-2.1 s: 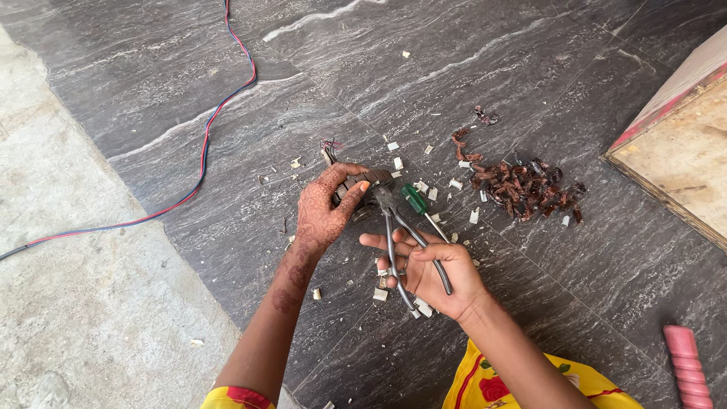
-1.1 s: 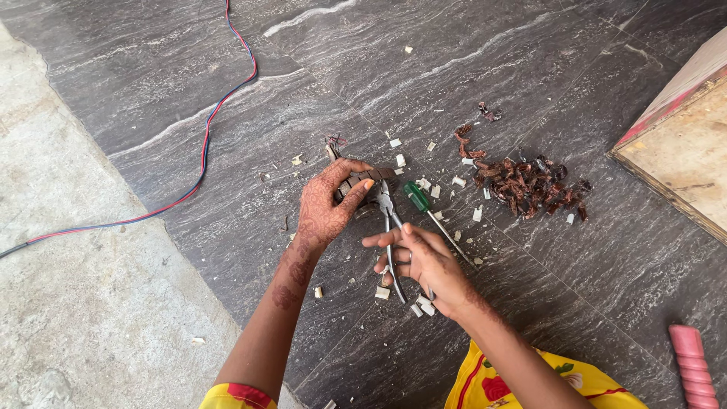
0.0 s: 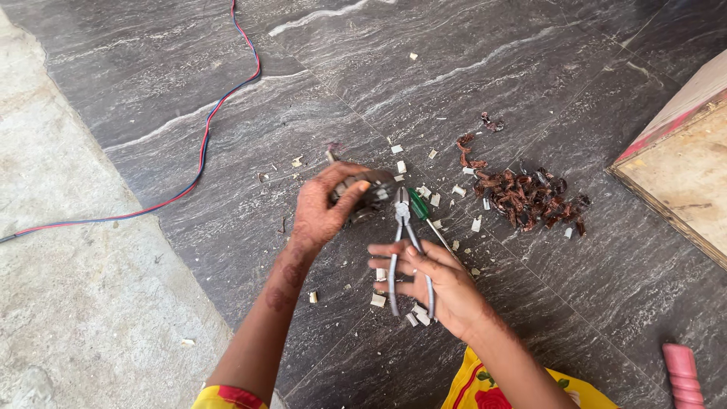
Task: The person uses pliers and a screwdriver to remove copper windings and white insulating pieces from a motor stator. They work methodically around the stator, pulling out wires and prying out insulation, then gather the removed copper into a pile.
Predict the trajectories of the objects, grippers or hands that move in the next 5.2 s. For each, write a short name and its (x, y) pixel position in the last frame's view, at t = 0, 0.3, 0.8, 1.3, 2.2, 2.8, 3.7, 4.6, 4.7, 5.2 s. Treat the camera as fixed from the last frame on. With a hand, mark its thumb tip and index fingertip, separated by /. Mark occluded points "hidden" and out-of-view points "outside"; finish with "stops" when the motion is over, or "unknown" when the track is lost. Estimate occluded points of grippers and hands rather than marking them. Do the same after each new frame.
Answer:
metal pliers: (406, 236) (394, 242) (401, 234) (401, 239) (395, 246) (394, 242) (408, 241) (392, 302) (394, 291) (414, 238)
left hand: (367, 185)/(367, 174) (384, 188)/(384, 176) (386, 186)/(385, 175) (383, 192)/(382, 179) (380, 188)/(378, 172) (377, 190)/(376, 179) (379, 192)/(384, 185) (380, 167)/(379, 159) (362, 168)/(360, 161) (377, 200)/(382, 187)
right hand: (413, 244)/(394, 253) (404, 251)/(385, 255) (414, 236)/(399, 248) (410, 238)/(405, 262) (407, 252)/(388, 264) (409, 240)/(398, 263) (420, 246)/(428, 271) (403, 303)/(401, 323) (401, 295)/(402, 318) (414, 280)/(398, 262)

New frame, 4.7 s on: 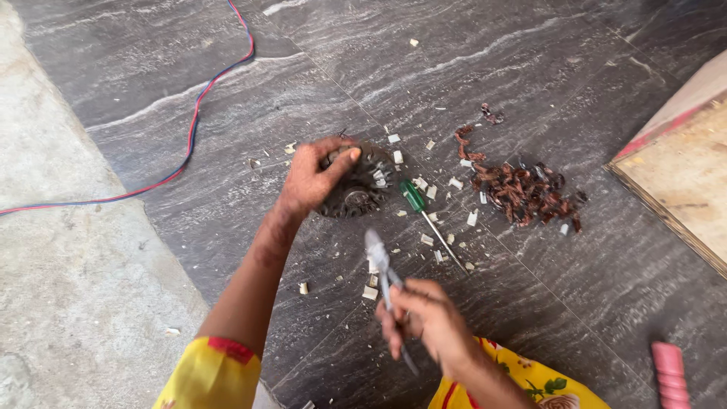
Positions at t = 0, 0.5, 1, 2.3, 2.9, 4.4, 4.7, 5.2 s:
metal pliers: (387, 284) (409, 230) (395, 235) (392, 237) (395, 235) (401, 249) (395, 243) (390, 238)
left hand: (357, 156)/(356, 150) (373, 190)/(378, 177) (367, 188)/(373, 175) (365, 189)/(371, 175) (366, 191)/(371, 175) (367, 189)/(373, 175) (366, 187)/(370, 175) (361, 187)/(368, 176)
right hand: (394, 289)/(394, 312) (408, 274)/(392, 254) (402, 273)/(378, 253) (410, 274)/(386, 256) (413, 266)/(392, 253) (414, 292)/(415, 281) (411, 287)/(388, 272) (403, 271)/(381, 252)

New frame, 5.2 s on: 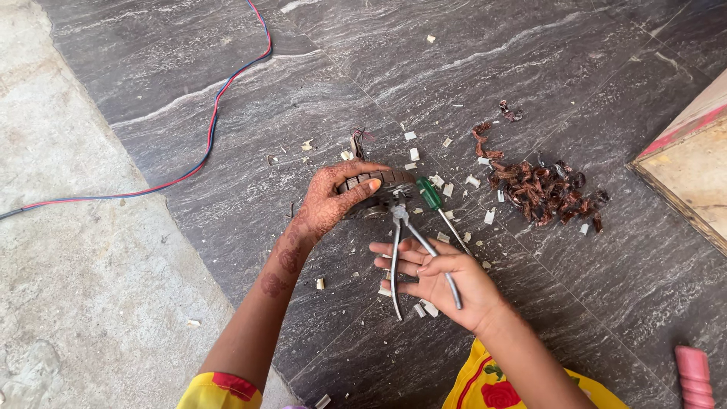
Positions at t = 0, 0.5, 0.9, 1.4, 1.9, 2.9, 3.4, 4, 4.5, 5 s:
metal pliers: (408, 235) (413, 236) (410, 244) (403, 262) (432, 223) (411, 226) (415, 225) (406, 237) (430, 235) (427, 227)
left hand: (380, 184)/(386, 173) (377, 182)/(383, 171) (390, 182)/(391, 169) (384, 173)/(373, 159) (378, 176)/(364, 168) stops
right hand: (421, 268)/(399, 249) (431, 232)/(422, 252) (416, 235)/(409, 260) (418, 259)/(411, 290) (439, 233)/(425, 242) (433, 225)/(420, 245) (428, 225)/(416, 248) (424, 236)/(418, 261) (434, 227)/(427, 254) (438, 227)/(420, 252)

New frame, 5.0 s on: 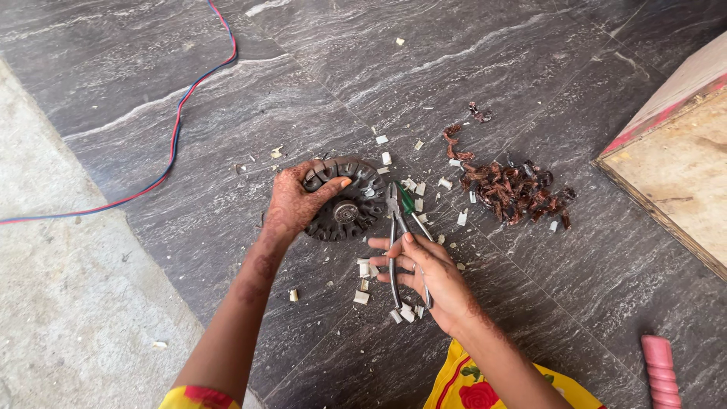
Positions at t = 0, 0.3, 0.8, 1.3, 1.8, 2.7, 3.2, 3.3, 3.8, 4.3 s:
metal pliers: (399, 233) (401, 230) (394, 231) (383, 238) (382, 238) (387, 235) (392, 238) (382, 268) (405, 233) (403, 243)
left hand: (347, 184)/(335, 173) (354, 188)/(337, 149) (355, 189)/(345, 171) (350, 189)/(355, 178) (357, 191)/(365, 173) (365, 189)/(373, 166) (366, 190)/(374, 166) (366, 180)/(369, 157) (362, 184)/(370, 163) (370, 186)/(377, 162)
right hand: (409, 233)/(393, 259) (411, 231)/(398, 256) (412, 228)/(406, 258) (401, 233)/(392, 264) (401, 234)/(383, 261) (398, 236)/(391, 256) (396, 240)/(398, 264) (391, 259)/(394, 286) (399, 256)/(387, 255) (406, 248)/(389, 253)

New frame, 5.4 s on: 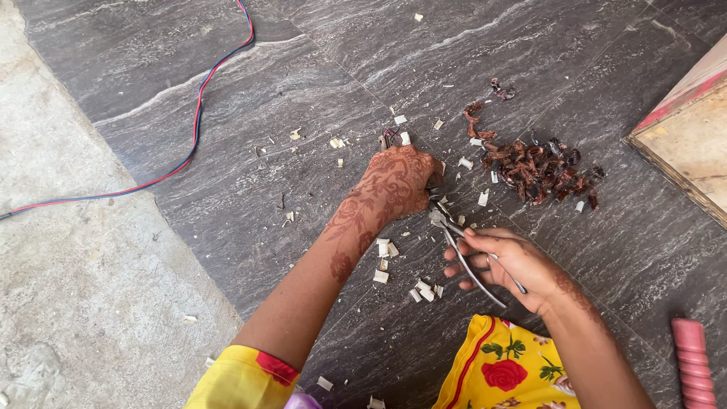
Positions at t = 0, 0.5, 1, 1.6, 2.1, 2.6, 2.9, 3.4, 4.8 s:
round metal motor stator: (416, 187) (415, 184) (377, 184) (364, 190) (377, 205) (390, 221) (393, 225) (369, 219) (382, 221)
metal pliers: (461, 240) (451, 234) (451, 269) (457, 221) (506, 219) (482, 213) stops
green-handled screwdriver: (432, 193) (432, 193) (432, 193) (432, 193) (432, 193) (440, 196) (514, 162) (508, 214) (441, 242)
white insulation piece: hidden hidden (427, 212) (479, 150) stops
left hand: (419, 198)/(435, 181) (417, 193)/(428, 175) (394, 165)/(399, 152) (374, 177)/(374, 152) (380, 193)/(379, 171) (392, 213)/(386, 180) (414, 213)/(394, 169) (374, 208)/(359, 186) (405, 212)/(408, 180)
right hand: (468, 231)/(461, 249) (449, 238)/(442, 256) (453, 270)/(452, 297) (470, 217)/(453, 230) (490, 219)/(505, 201) (453, 211)/(455, 209) (496, 184)/(498, 178) (498, 198)/(501, 190) (446, 245)/(464, 259)

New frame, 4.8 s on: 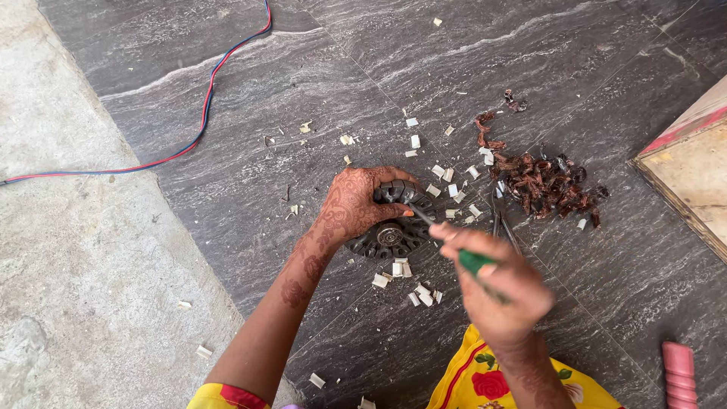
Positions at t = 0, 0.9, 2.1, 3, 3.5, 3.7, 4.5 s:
green-handled screwdriver: (456, 248) (444, 265) (429, 260) (430, 239) (435, 235) (493, 255) (492, 235)
left hand: (412, 215)/(418, 182) (407, 214)/(410, 183) (406, 213)/(408, 183) (411, 217)/(417, 175) (406, 217)/(409, 176) (404, 212)/(402, 185) (411, 213)/(422, 182)
right hand: (456, 251)/(473, 267) (444, 275)/(458, 298) (437, 275)/(446, 288) (434, 242)/(446, 260) (432, 240)/(448, 258) (487, 244)/(550, 252) (483, 235)/(531, 232)

